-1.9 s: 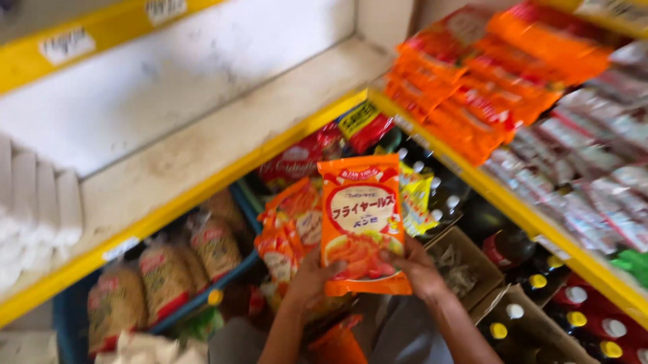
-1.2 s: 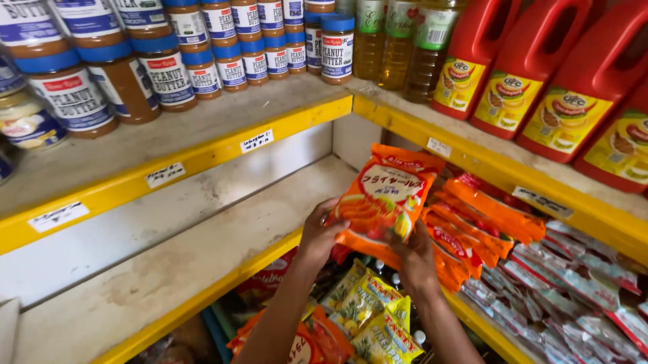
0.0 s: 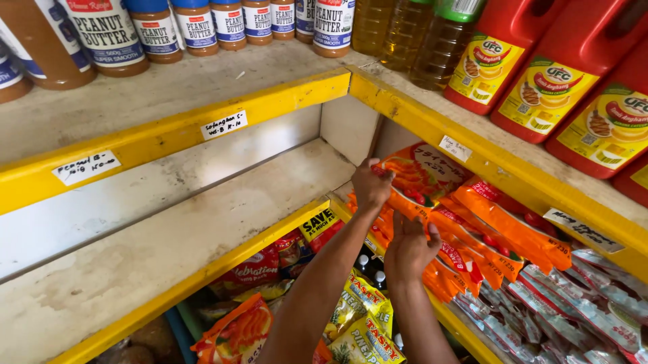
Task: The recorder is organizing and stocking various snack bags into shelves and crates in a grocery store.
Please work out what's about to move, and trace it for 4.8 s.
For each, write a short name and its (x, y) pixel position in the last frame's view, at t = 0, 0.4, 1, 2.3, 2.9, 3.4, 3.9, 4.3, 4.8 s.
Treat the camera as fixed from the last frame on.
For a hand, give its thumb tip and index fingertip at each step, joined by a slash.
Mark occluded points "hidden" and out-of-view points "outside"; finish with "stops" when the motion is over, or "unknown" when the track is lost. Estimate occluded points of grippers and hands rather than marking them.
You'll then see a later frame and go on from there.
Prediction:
left hand: (393, 171)/(377, 161) (384, 166)/(372, 175) (327, 256)/(314, 251) outside outside outside outside outside outside
right hand: (416, 223)/(431, 222) (425, 216)/(417, 211) (388, 274)/(384, 267) outside outside outside outside outside outside

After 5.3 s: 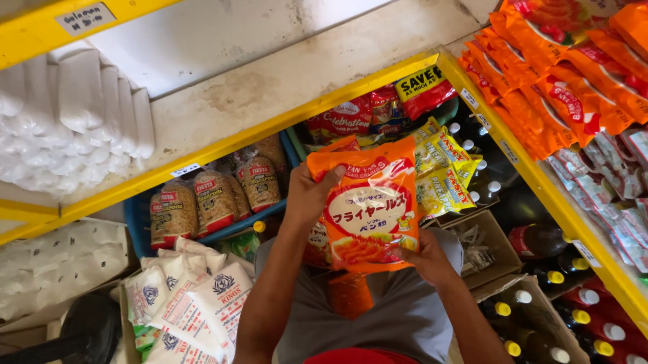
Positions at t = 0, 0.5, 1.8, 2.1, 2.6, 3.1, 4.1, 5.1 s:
orange bread crumbs bag: (369, 207) (390, 183) (436, 150) (440, 138) (505, 41) (553, 1) (555, 8) (540, 13)
left hand: (345, 168)/(349, 152) (362, 199)/(360, 177) (372, 190)/(370, 168) (380, 143)/(385, 127) (423, 56)/(428, 43) (489, 0)/outside outside (506, 12)/(481, 4)
right hand: (396, 251)/(391, 233) (399, 236)/(395, 217) (442, 183)/(442, 169) (430, 182)/(441, 155) (488, 96)/(519, 62) (548, 42)/(572, 27) (533, 59)/(527, 51) (525, 79)/(513, 72)

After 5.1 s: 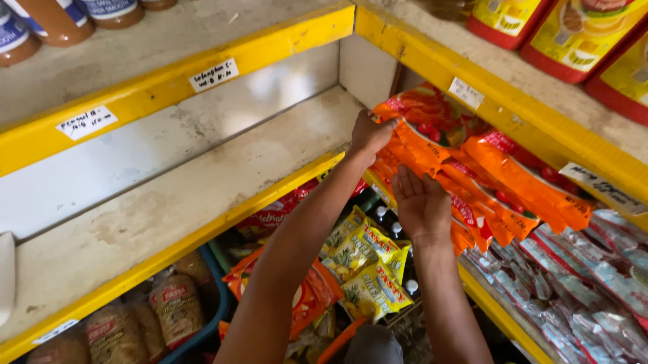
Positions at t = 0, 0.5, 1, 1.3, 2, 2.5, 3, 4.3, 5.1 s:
orange bread crumbs bag: (423, 121) (412, 164) stops
orange bread crumbs bag: (342, 341) (342, 341) (335, 348) (346, 332) (326, 333) (290, 363) outside outside outside
left hand: (396, 118)/(375, 110) (359, 210)/(355, 207) (343, 321)/(336, 312) (347, 353)/(336, 332) (319, 352)/(316, 338) (262, 328)/(266, 317) (230, 312)/(247, 307) (218, 322)/(220, 336) (234, 338)/(246, 326)
right hand: (428, 177)/(417, 169) (405, 237)/(398, 225) (355, 315)/(358, 314) (353, 325)/(359, 323) (338, 323)/(351, 308) (312, 350)/(310, 336) outside/(301, 356) outside/(331, 343) (371, 302)/(360, 292)

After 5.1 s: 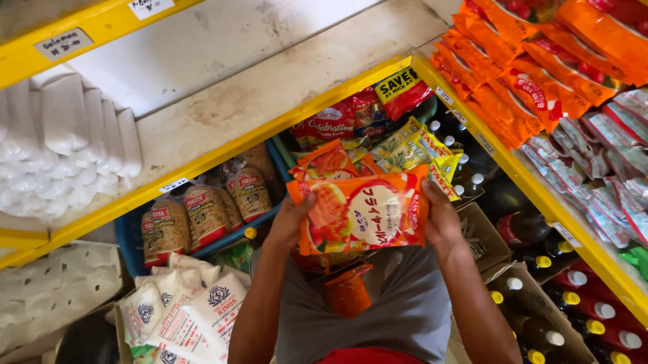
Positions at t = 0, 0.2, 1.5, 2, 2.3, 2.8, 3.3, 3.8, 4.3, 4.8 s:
orange bread crumbs bag: (361, 212) (350, 198) (389, 188) (401, 154) (429, 97) (459, 11) (486, 2) (496, 6) (494, 10) (494, 14)
left hand: (313, 195)/(321, 191) (297, 187)/(312, 184) (336, 211)/(341, 205) (346, 179)/(347, 165) (359, 121)/(358, 107) (386, 33)/(390, 23) (441, 1)/outside outside outside outside/(420, 28)
right hand: (428, 181)/(418, 175) (415, 198)/(401, 191) (440, 161)/(425, 154) (399, 185)/(407, 159) (420, 135)/(443, 103) (458, 49)/(481, 10) (498, 33)/(508, 22) (501, 51)/(495, 51) (500, 49)/(497, 43) (470, 104)/(431, 106)

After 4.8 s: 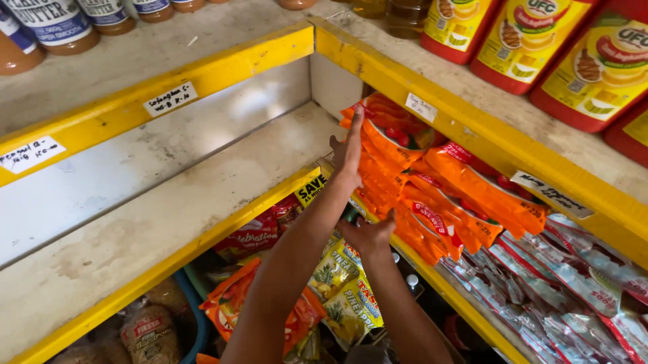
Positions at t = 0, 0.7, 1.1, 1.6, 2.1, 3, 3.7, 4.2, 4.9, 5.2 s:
left hand: (362, 111)/(329, 139) (366, 101)/(336, 130) (333, 109)/(332, 134) (333, 145)/(342, 166) (332, 147)/(336, 171) (231, 331)/(225, 313) outside/(222, 348) (187, 361)/(190, 359) (167, 358)/(175, 354) outside
right hand: (393, 209)/(356, 211) (400, 168)/(372, 148) (396, 185)/(376, 166) (428, 196)/(400, 173) (425, 207)/(398, 181) (302, 311)/(296, 315) outside/(251, 340) (261, 352)/(261, 340) outside/(253, 358) outside

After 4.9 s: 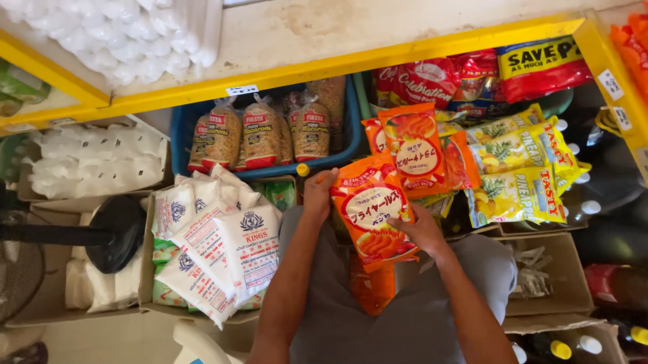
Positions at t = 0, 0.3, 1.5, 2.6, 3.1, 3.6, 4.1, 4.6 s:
orange bread crumbs bag: (373, 210) (379, 229) (398, 203) (381, 229) (373, 213) (369, 214) (368, 209) (378, 197)
left hand: (333, 171)/(338, 172) (355, 197)/(353, 198) (369, 214)/(374, 198) (370, 208)/(372, 203) (348, 186)/(350, 189) (338, 179)/(343, 175) (342, 180)/(346, 177) (361, 197)/(364, 187)
right hand: (390, 221)/(392, 212) (391, 235)/(397, 227) (415, 220)/(412, 218) (397, 225)/(393, 222) (386, 237)/(385, 225) (385, 236)/(383, 226) (386, 245)/(384, 221) (389, 235)/(393, 212)

